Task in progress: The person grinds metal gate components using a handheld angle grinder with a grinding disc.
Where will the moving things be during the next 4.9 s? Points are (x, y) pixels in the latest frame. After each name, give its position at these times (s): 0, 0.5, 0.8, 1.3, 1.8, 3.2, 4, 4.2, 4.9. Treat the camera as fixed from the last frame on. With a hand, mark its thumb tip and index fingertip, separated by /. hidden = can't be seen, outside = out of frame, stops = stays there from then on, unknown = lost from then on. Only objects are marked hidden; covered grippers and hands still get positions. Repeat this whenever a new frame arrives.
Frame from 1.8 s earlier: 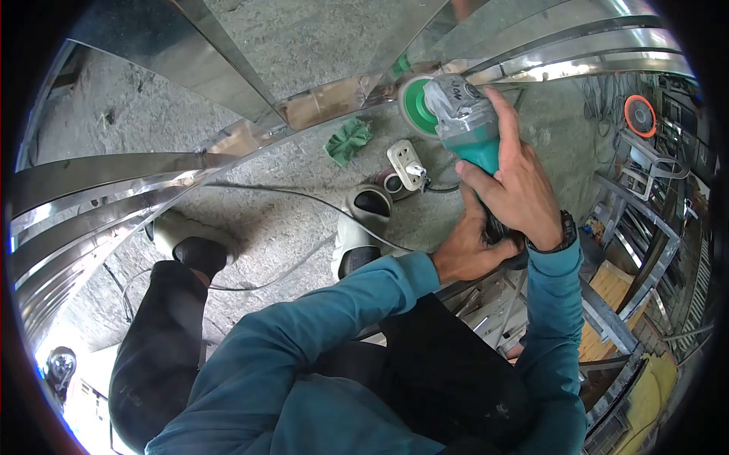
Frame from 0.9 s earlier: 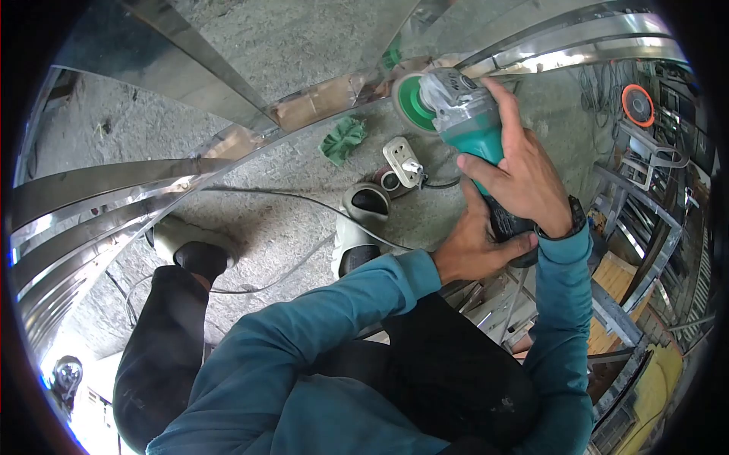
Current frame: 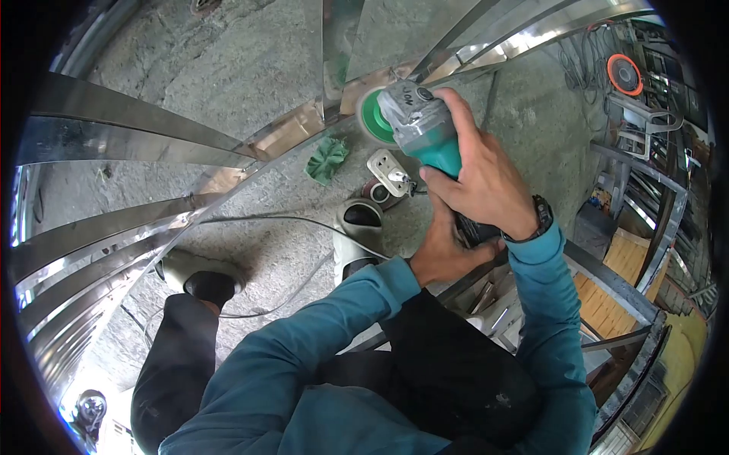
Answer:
teal angle grinder: (439, 156) (428, 131) (429, 132) (443, 138) (423, 116) (513, 146) (501, 148) (511, 155) (491, 125)
left hand: (494, 248)/(460, 173) (505, 220)/(468, 154) (511, 217)/(473, 155) (522, 227)/(490, 166) (516, 197)/(478, 146) (543, 236)/(503, 164) (536, 231)/(498, 170) (535, 235)/(481, 158) (518, 206)/(464, 121)
right hand: (435, 170)/(442, 91) (429, 146)/(426, 65) (429, 146)/(423, 65) (445, 152)/(453, 69) (433, 128)/(433, 67) (504, 150)/(537, 96) (494, 156)/(515, 100) (508, 152)/(502, 119) (488, 106)/(466, 110)

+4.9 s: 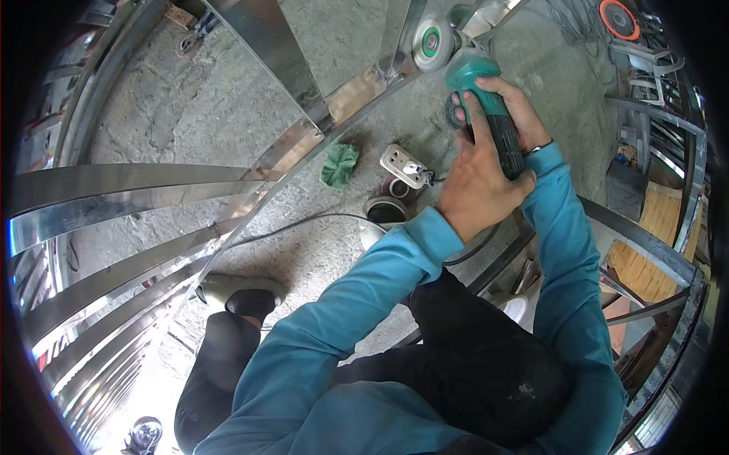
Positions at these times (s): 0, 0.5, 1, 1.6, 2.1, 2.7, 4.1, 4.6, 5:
teal angle grinder: (483, 100) (473, 97) (474, 105) (470, 100) (471, 100) (462, 105) (499, 174) (508, 183) (511, 180)
left hand: (528, 179)/(454, 102) (510, 183)/(443, 104) (505, 187)/(442, 108) (488, 182)/(437, 103) (485, 179)/(436, 99) (483, 184)/(431, 103) (489, 275)/(496, 191) (472, 266)/(508, 216) (372, 176)/(358, 133)
right hand: (476, 81)/(457, 89) (468, 83)/(451, 92) (466, 90)/(452, 96) (467, 84)/(450, 91) (465, 84)/(449, 90) (458, 88)/(439, 94) (506, 146)/(483, 150) (512, 154)/(497, 155) (513, 155)/(519, 149)

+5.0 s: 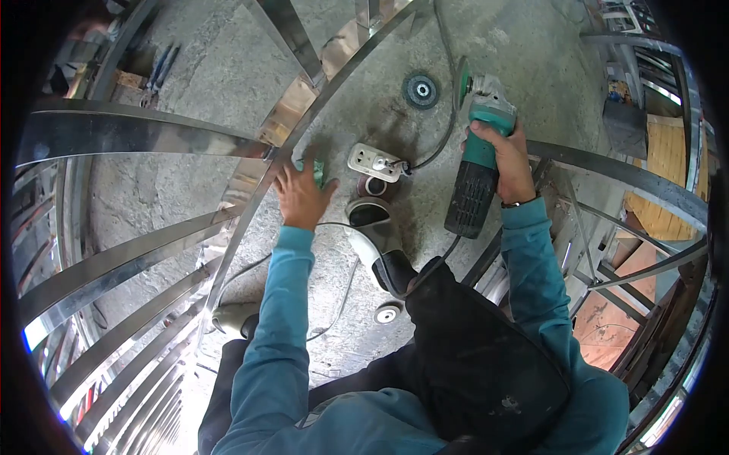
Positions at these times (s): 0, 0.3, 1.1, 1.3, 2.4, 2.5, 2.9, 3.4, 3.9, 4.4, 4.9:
teal angle grinder: (481, 151) (457, 162) (430, 170) (431, 170) (476, 128) (478, 121) (486, 116) (477, 62) (477, 43) (480, 55) (464, 27)
polishing compound in green wrapper: (309, 173) (313, 168) (360, 153) (354, 131) (292, 188) stops
left hand: (340, 183)/(313, 144) (329, 169)/(308, 147) (344, 136)/(364, 129) (353, 130)/(345, 109) (466, 234)/(460, 162) (464, 221)/(463, 152) (476, 205)/(467, 157) (519, 173)/(472, 86) (535, 133)/(474, 65) (531, 147)/(474, 71) (527, 108)/(454, 39)
right hand: (473, 124)/(483, 115) (441, 145)/(471, 113) (407, 167)/(441, 112) (410, 167)/(443, 113) (478, 93)/(462, 98) (481, 86)/(465, 93) (477, 83)/(480, 82) (446, 40)/(473, 13) (442, 23)/outside (446, 40)/(471, 8) (427, 15)/outside

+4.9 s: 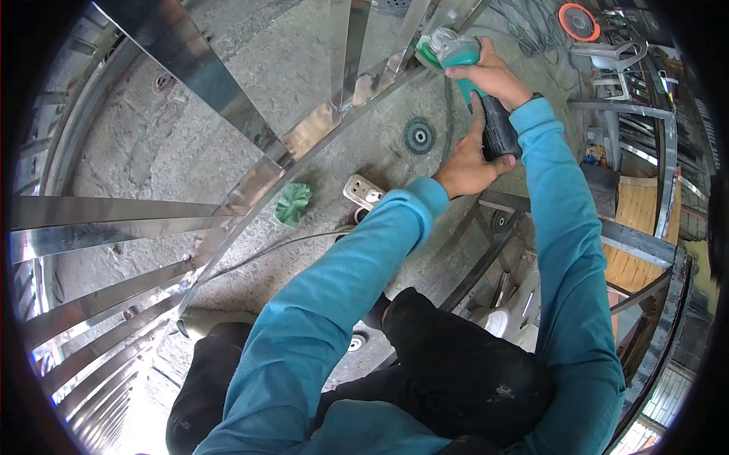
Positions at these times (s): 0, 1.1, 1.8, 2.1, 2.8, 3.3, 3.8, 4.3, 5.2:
teal angle grinder: (476, 89) (471, 86) (485, 97) (491, 107) (462, 80) (471, 84) (467, 84) (481, 129) (464, 76)
left hand: (516, 162)/(467, 98) (526, 159)/(458, 90) (526, 178)/(469, 100) (529, 190)/(479, 114) (511, 161)/(448, 91) (516, 167)/(455, 92) (508, 169)/(452, 96) (510, 216)/(467, 140) (519, 147)/(447, 85)
right hand: (448, 72)/(476, 44) (443, 66)/(470, 32) (462, 76)/(486, 51) (466, 81)/(484, 61) (435, 65)/(468, 33) (445, 66)/(475, 42) (442, 68)/(474, 44) (461, 113)/(488, 90) (441, 66)/(456, 25)

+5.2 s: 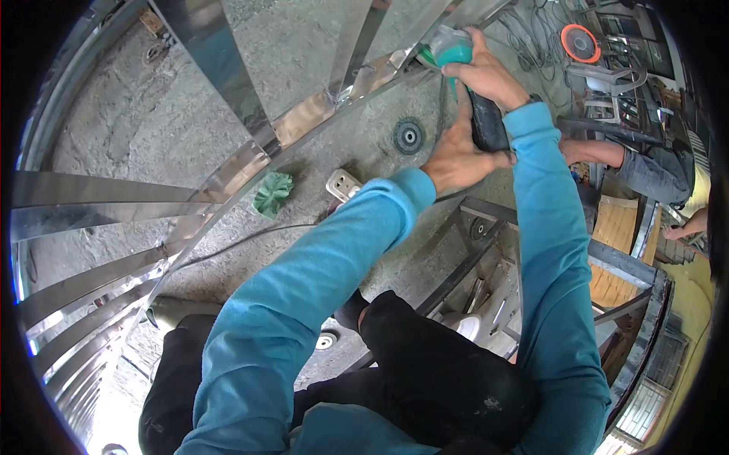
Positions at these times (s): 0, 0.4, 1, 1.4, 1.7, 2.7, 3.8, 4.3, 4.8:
teal angle grinder: (469, 82) (469, 81) (477, 132) (473, 98) (470, 128) (454, 112) (460, 147) (434, 112) (466, 160)
left hand: (519, 160)/(450, 88) (509, 165)/(451, 92) (499, 221)/(460, 139) (505, 187)/(456, 107) (497, 217)/(454, 134) (476, 188)/(444, 121) (481, 226)/(433, 153) (500, 190)/(415, 130) (503, 246)/(441, 171)
right hand: (446, 68)/(467, 30) (444, 67)/(467, 32) (461, 118)/(491, 95) (453, 87)/(483, 57) (449, 115)/(478, 80) (461, 84)/(437, 93) (449, 126)/(450, 112) (411, 107)/(433, 49) (449, 153)/(475, 104)

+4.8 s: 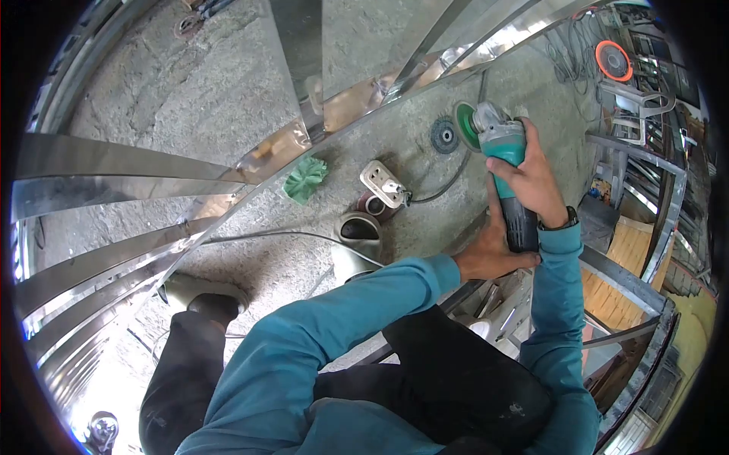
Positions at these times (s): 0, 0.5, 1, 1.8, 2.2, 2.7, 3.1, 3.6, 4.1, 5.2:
teal angle grinder: (508, 168) (483, 121) (502, 170) (475, 196) (483, 201) (369, 181) (417, 143) (459, 115) (452, 195) (466, 213)
left hand: (533, 258)/(483, 176) (535, 217)/(459, 136) (516, 261)/(474, 171) (492, 295)/(474, 200) (456, 287)/(481, 224) (363, 219)/(332, 210) (408, 160)/(373, 162) (462, 131)/(417, 125) (413, 282)/(435, 228) (441, 270)/(432, 217)
right hand: (492, 160)/(522, 114) (463, 110)/(491, 58) (493, 150)/(497, 127) (483, 165)/(457, 170) (493, 178)/(472, 178) (365, 175)/(400, 161) (418, 127)/(446, 133) (461, 100)/(471, 112) (455, 174)/(453, 165) (454, 213)/(455, 205)

